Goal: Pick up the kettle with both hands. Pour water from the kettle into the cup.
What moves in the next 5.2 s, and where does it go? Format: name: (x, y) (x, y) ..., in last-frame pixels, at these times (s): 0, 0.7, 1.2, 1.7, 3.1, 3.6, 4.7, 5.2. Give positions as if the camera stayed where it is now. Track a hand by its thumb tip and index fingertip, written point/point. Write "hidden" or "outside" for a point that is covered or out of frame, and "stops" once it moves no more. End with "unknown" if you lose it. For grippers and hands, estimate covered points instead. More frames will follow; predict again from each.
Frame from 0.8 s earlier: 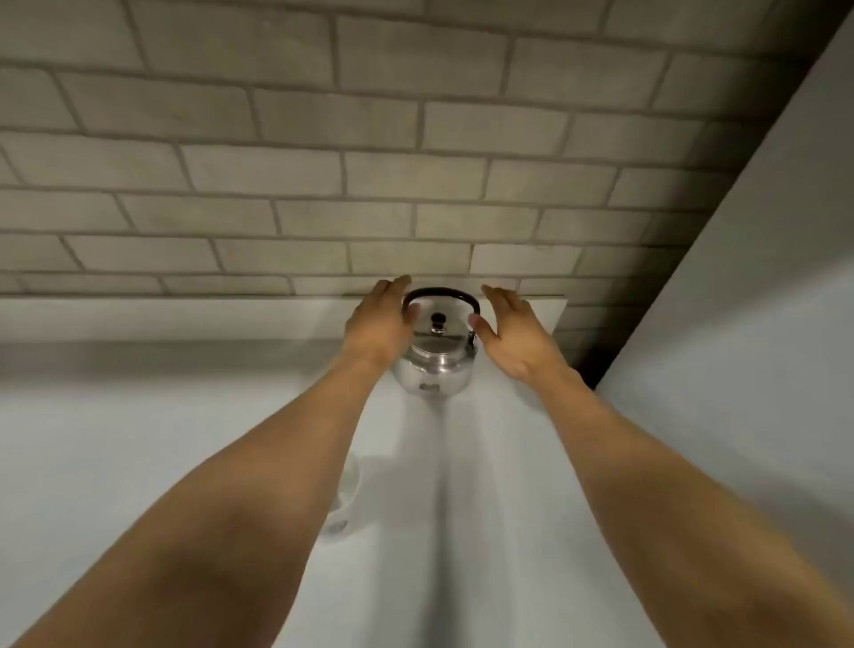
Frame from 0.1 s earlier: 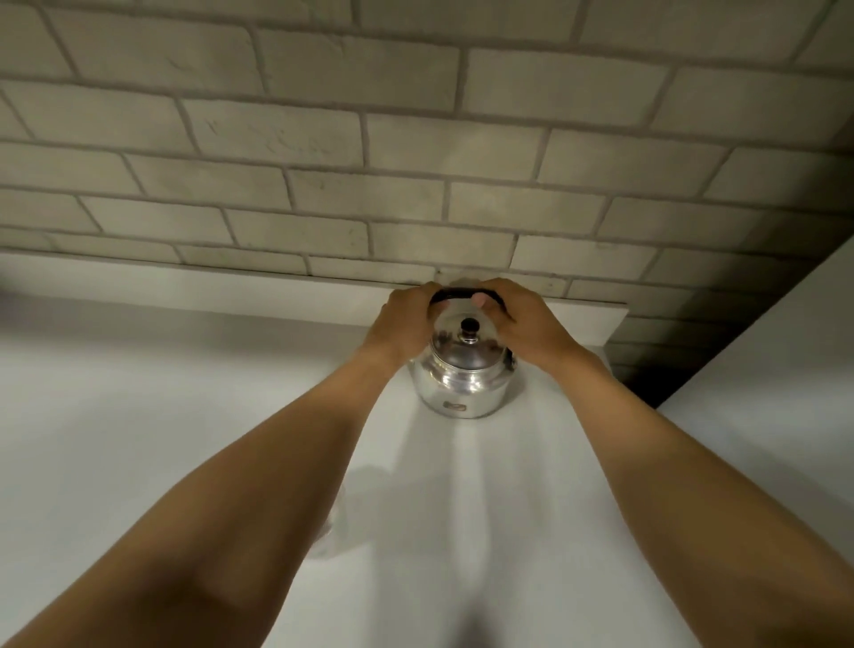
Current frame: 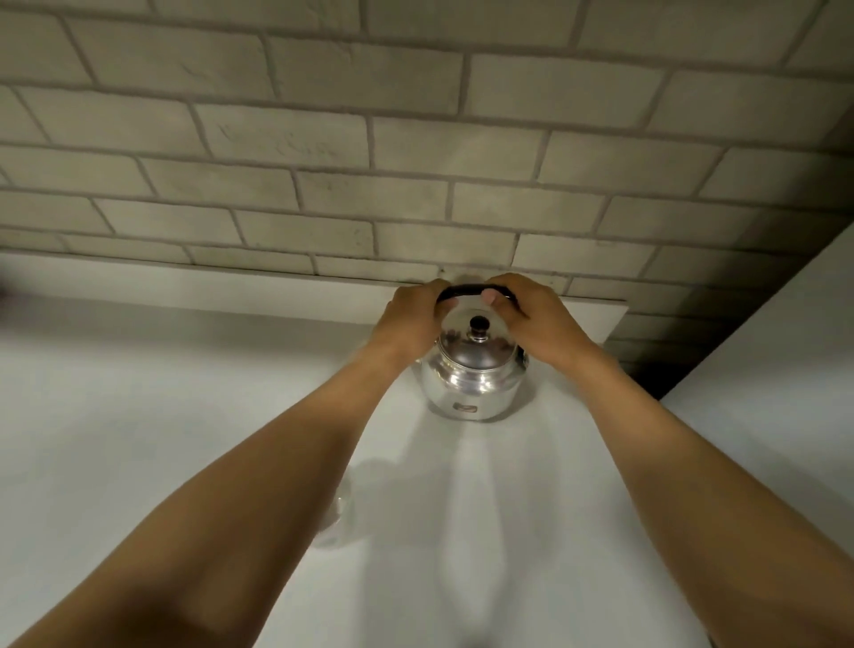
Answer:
silver kettle with black handle: (474, 361) (483, 524) (475, 548) (458, 536) (471, 520) (478, 512) stops
left hand: (451, 296)/(451, 294) (450, 534)/(442, 480) (477, 576)/(454, 482) (461, 560)/(430, 468) (457, 536)/(422, 446) (462, 522)/(423, 438) (452, 518)/(425, 445) (445, 518)/(425, 455)
right hand: (487, 291)/(476, 292) (483, 433)/(485, 427) (465, 457)/(471, 455) (398, 439)/(409, 429) (315, 441)/(326, 422) (303, 441)/(319, 423) (284, 443)/(311, 427) (283, 442)/(307, 427)

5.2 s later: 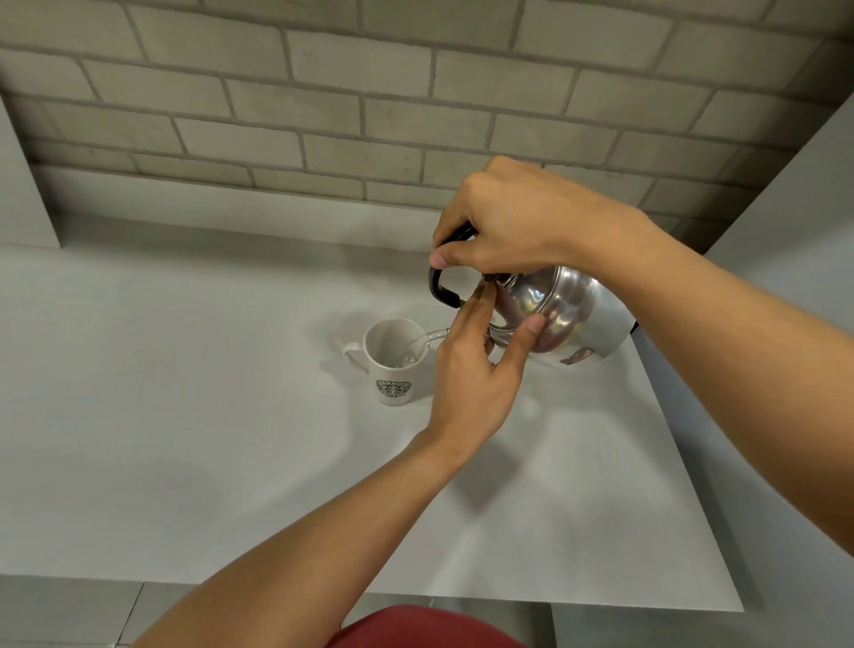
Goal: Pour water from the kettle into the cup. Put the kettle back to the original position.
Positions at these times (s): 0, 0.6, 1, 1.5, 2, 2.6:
silver kettle with black handle: (548, 307) (529, 342) (538, 362) (543, 361) (523, 294) (489, 263)
left hand: (531, 310)/(506, 285) (527, 348)/(493, 299) (496, 332)/(476, 318) (508, 299)/(511, 287) (493, 233)/(492, 231) (464, 221)/(466, 219)
right hand: (426, 252)/(432, 253) (469, 261)/(467, 259) (541, 280)/(535, 274) (577, 290)/(568, 271) (575, 248)/(563, 242) (530, 228)/(521, 225)

